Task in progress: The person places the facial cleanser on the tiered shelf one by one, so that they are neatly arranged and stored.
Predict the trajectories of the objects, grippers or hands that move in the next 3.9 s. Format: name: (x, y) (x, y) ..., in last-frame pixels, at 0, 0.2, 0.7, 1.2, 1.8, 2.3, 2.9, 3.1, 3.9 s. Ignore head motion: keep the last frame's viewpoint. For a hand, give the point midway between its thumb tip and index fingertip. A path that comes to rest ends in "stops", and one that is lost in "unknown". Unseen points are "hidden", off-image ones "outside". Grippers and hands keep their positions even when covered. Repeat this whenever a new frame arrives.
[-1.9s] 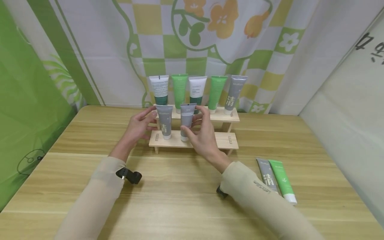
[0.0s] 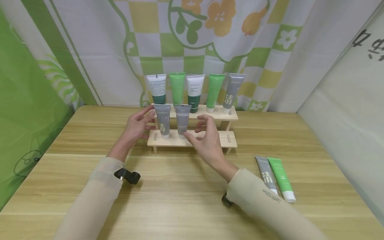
green cleanser tube: (281, 179) (281, 179) (281, 179) (281, 179) (281, 179) (281, 179) (282, 179) (281, 180) (281, 171)
right hand: (194, 125) (204, 129) (239, 138) (274, 153) (293, 168) (286, 170) (281, 170) (281, 171) (279, 162)

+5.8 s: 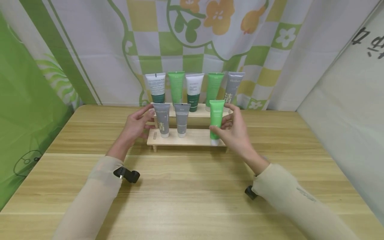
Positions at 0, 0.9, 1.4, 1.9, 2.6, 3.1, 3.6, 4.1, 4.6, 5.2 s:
green cleanser tube: (216, 122) (201, 118) stops
right hand: (220, 116) (205, 113) (204, 116) (204, 117) (207, 122) (225, 129) (253, 140) (271, 151) (269, 164) (264, 168)

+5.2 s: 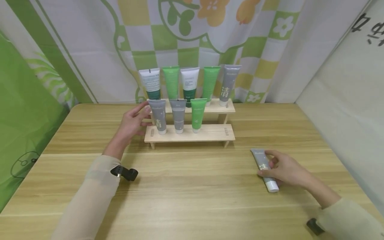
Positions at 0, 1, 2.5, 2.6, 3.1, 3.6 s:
gray cleanser tube with large character: (265, 170) (260, 161) (221, 117) stops
right hand: (263, 161) (259, 151) (226, 112) (224, 112) (222, 113) (222, 116)

